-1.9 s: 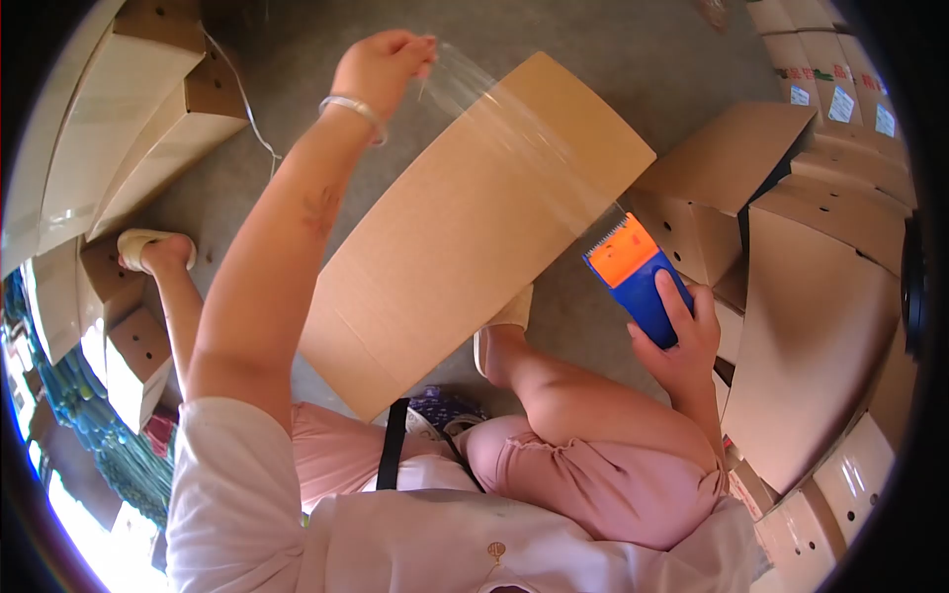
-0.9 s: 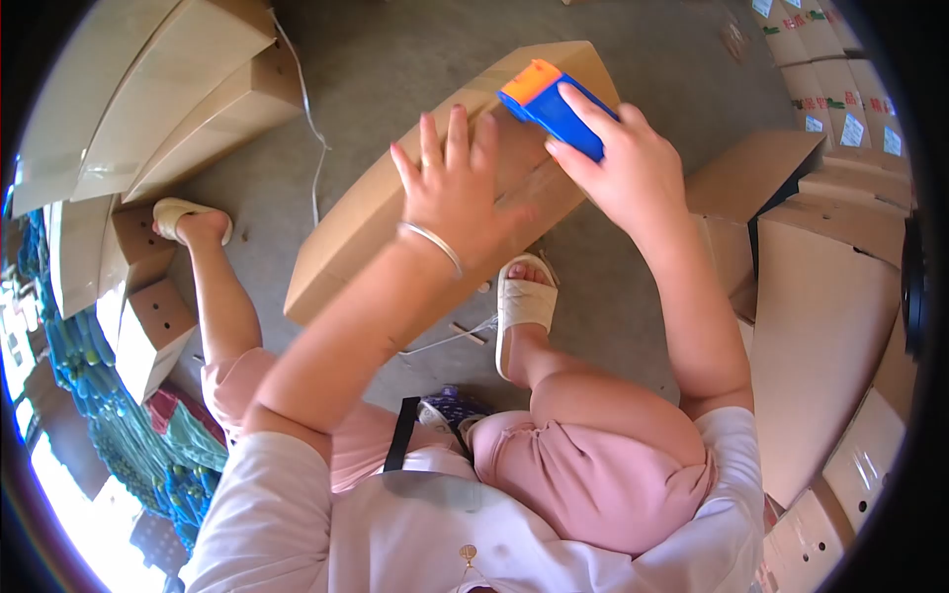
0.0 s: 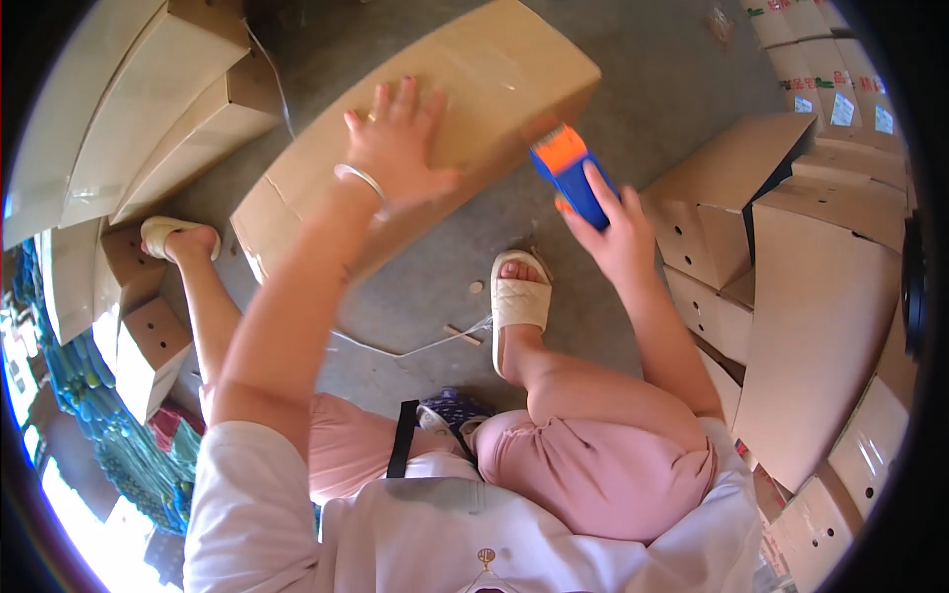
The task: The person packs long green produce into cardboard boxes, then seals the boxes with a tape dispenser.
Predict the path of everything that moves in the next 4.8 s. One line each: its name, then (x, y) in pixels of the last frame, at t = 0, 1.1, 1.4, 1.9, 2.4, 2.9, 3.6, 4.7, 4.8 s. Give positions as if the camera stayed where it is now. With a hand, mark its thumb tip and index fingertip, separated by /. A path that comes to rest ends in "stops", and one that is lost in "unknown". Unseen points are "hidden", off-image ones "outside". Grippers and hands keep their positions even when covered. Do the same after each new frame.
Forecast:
blue and orange tape dispenser: (572, 175) (525, 144) (643, 242) (648, 533) (434, 432) (422, 413) (362, 340) (265, 219) (291, 246)
long brown cardboard box: (415, 145) (407, 99) (422, 165) (420, 251) (393, 310) (393, 310) (391, 265) (295, 186) (293, 180)
left hand: (446, 175)/(431, 90) (402, 93)/outside (460, 216)/(480, 146) (432, 327)/(427, 270) (345, 393)/(379, 415) (300, 233)/(312, 234) (293, 217)/(307, 208) (292, 253)/(234, 181) (293, 240)/(233, 177)
right hand: (572, 216)/(590, 166) (513, 138)/(526, 121) (648, 242)/(660, 212) outside/(769, 520) (445, 454)/(437, 449) (434, 446)/(432, 406) (370, 377)/(372, 322) (273, 257)/(276, 194) (303, 283)/(296, 227)

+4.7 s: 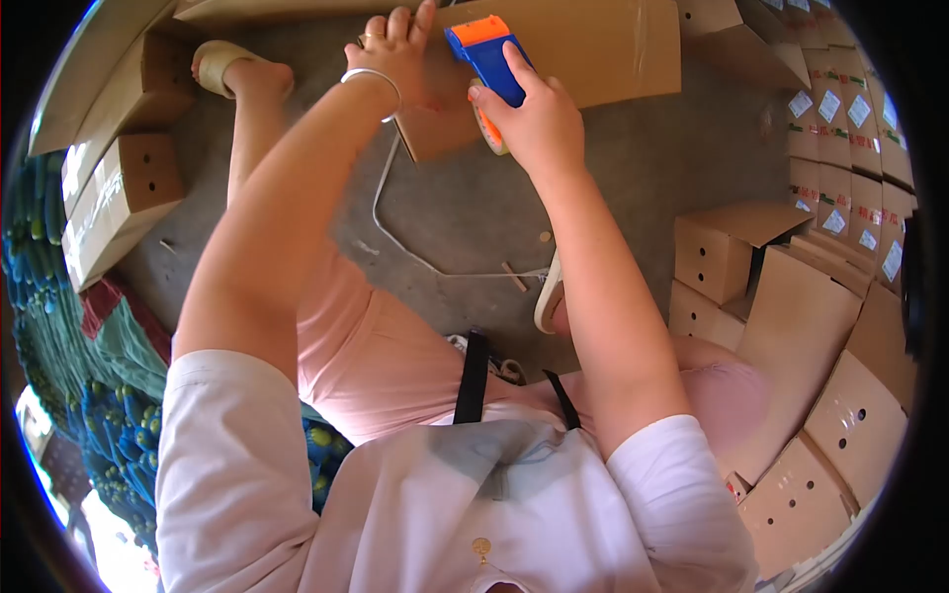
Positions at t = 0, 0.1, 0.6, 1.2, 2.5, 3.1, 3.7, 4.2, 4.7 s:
blue and orange tape dispenser: (489, 67) (499, 104) (481, 145) (731, 215) (468, 3) (812, 386) (758, 388) (739, 309) (737, 259)
long brown cardboard box: (541, 62) (535, 58) (517, 58) (549, 113) (268, 79) (273, 72) (262, 74) stops
left hand: (438, 120)/(433, 21) (439, 110)/(437, 17) (404, 70)/outside (426, 176)/(466, 141) (339, 161)/(322, 122) (390, 95)/(399, 92) (825, 292)/(824, 272) (755, 100)/(763, 73) (734, 38)/(732, 37)
right hand: (475, 103)/(512, 55) (487, 144)/(518, 92) (470, 134)/(487, 127) (740, 212)/(729, 175) outside (803, 416)/(839, 353) (741, 414)/(779, 365) (732, 347)/(755, 293) (735, 295)/(747, 253)

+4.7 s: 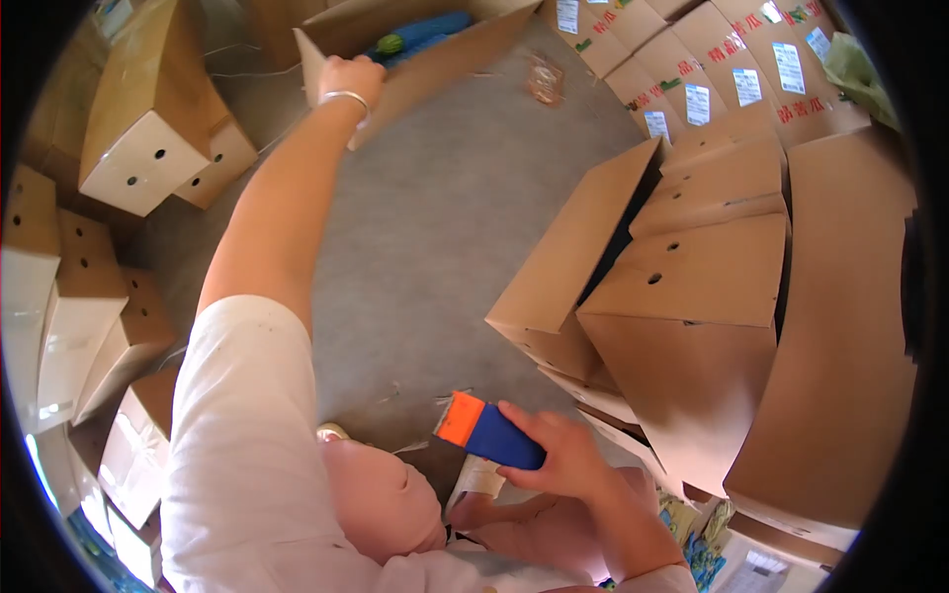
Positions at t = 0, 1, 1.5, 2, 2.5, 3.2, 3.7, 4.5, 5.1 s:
blue and orange tape dispenser: (488, 431) (535, 361) (438, 332) (391, 359) (407, 364) (359, 372) (319, 394) (228, 408) (218, 349)
long brown cardboard box: (415, 56) (303, 384) (295, 380) (300, 401) (306, 373) (282, 386) (270, 401) (287, 382) (276, 388)
left hand: (365, 87)/(369, 83) (196, 469)/(188, 472) (161, 416)/(166, 425) (276, 517)/(262, 485) (259, 313)/(265, 299) (234, 469)/(213, 446) (187, 440)/(178, 430) (242, 421)/(204, 387) (266, 446)/(215, 392)
right hand: (504, 475)/(503, 409) (549, 399)/(560, 333) (474, 352)/(446, 304) (437, 365)/(389, 336) (449, 381)/(408, 349) (397, 385)/(362, 353) (330, 417)/(322, 364) (266, 422)/(210, 395) (203, 345)/(210, 306)

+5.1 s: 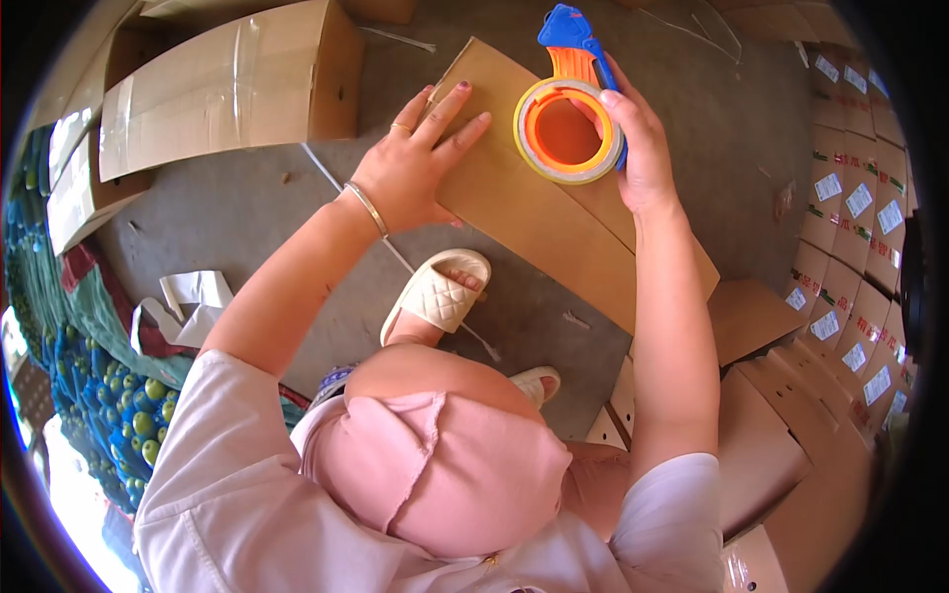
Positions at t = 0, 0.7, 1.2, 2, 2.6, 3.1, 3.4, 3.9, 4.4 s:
blue and orange tape dispenser: (571, 101) (533, 173) (512, 157) (559, 187) (685, 299) (676, 299) (619, 317) (657, 365) (659, 352)
long brown cardboard box: (564, 193) (555, 201) (555, 201) (555, 201) (586, 216) (586, 223) (574, 263) (579, 290) (589, 284)
left hand: (448, 219)/(490, 119) (470, 116)/(503, 127) (466, 98)/(477, 112) (411, 102)/(394, 86) (490, 87)/(446, 62) (616, 189)/(617, 146) (548, 180)/(556, 139) (548, 209)/(554, 151) (552, 191)/(563, 144)
right hand: (608, 91)/(597, 64) (544, 237)/(551, 157) (533, 223)/(534, 135) (567, 235)/(568, 167) (687, 338)/(693, 292) (678, 332)/(685, 290) (621, 355)/(629, 313) (656, 395)/(665, 363) (660, 379)/(669, 350)

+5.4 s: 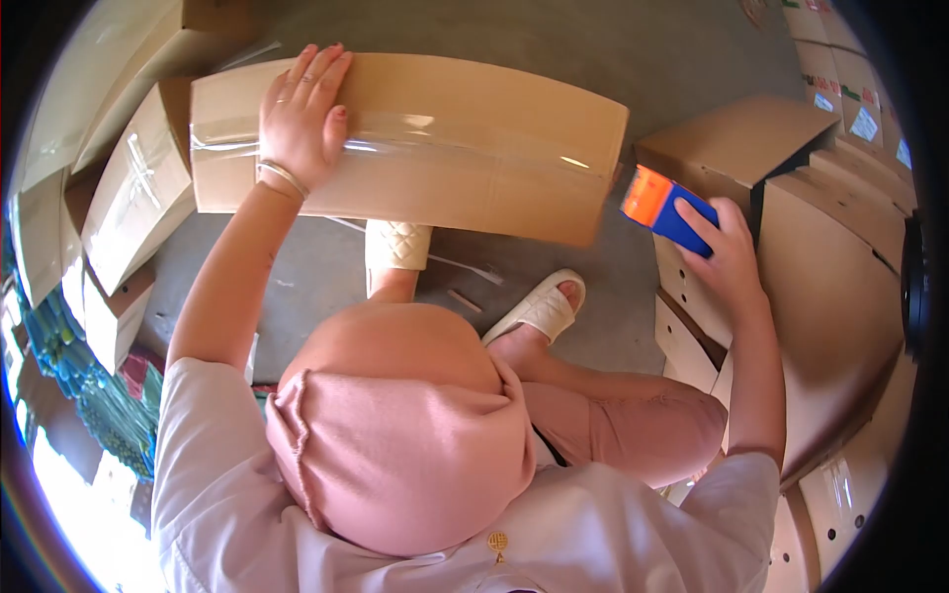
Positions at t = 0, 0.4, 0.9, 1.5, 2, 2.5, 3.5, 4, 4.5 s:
blue and orange tape dispenser: (670, 211) (651, 192) (636, 246) (597, 204) (650, 195) (698, 254) (600, 317) (597, 238) (623, 273)
long brown cardboard box: (411, 145) (431, 134) (467, 147) (486, 150) (423, 116) (421, 118) (451, 210) (463, 175) (463, 175)
left hand: (340, 102)/(345, 52) (419, 86)/(408, 32) (555, 162)/(564, 101) (556, 148)/(574, 96) (234, 89)/(206, 85) (304, 126)/(261, 51) (527, 238)/(548, 218) (571, 108)/(560, 122) (501, 33)/(485, 36)
right hand: (691, 246)/(683, 204) (664, 223)/(654, 180) (644, 273)/(641, 239) (600, 228)/(590, 192) (643, 199)/(673, 175) (670, 280)/(745, 256) (569, 345)/(641, 327) (576, 303)/(632, 233) (597, 331)/(647, 263)

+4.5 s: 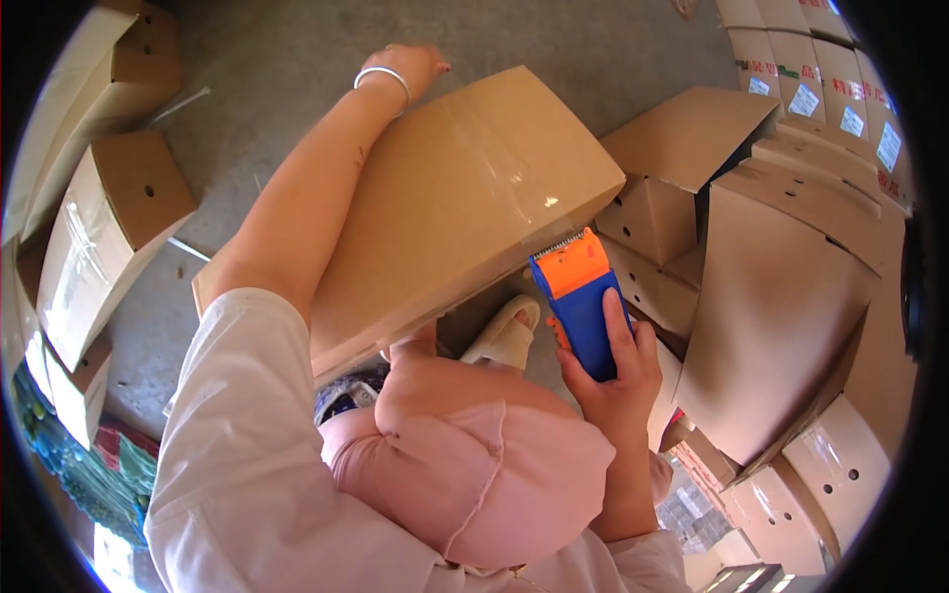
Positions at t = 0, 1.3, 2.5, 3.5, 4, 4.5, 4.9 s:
blue and orange tape dispenser: (584, 304) (526, 226) (450, 115) (474, 171) (549, 212) (494, 336) (450, 341)
long brown cardboard box: (423, 215) (352, 185) (326, 54) (370, 168) (401, 150) (422, 225) (422, 225)
left hand: (438, 63)/(420, 67) (446, 221)/(434, 117) (331, 28)/outside (246, 306)/(193, 189) (311, 285)/(274, 197) (423, 286)/(458, 285) (394, 230)/(406, 260)
right hand: (565, 360)/(608, 293) (506, 270)/(547, 217) (442, 106)/(457, 84) (526, 178)/(506, 144) (580, 248)/(604, 171) (473, 372)/(525, 347) (443, 380)/(485, 346)

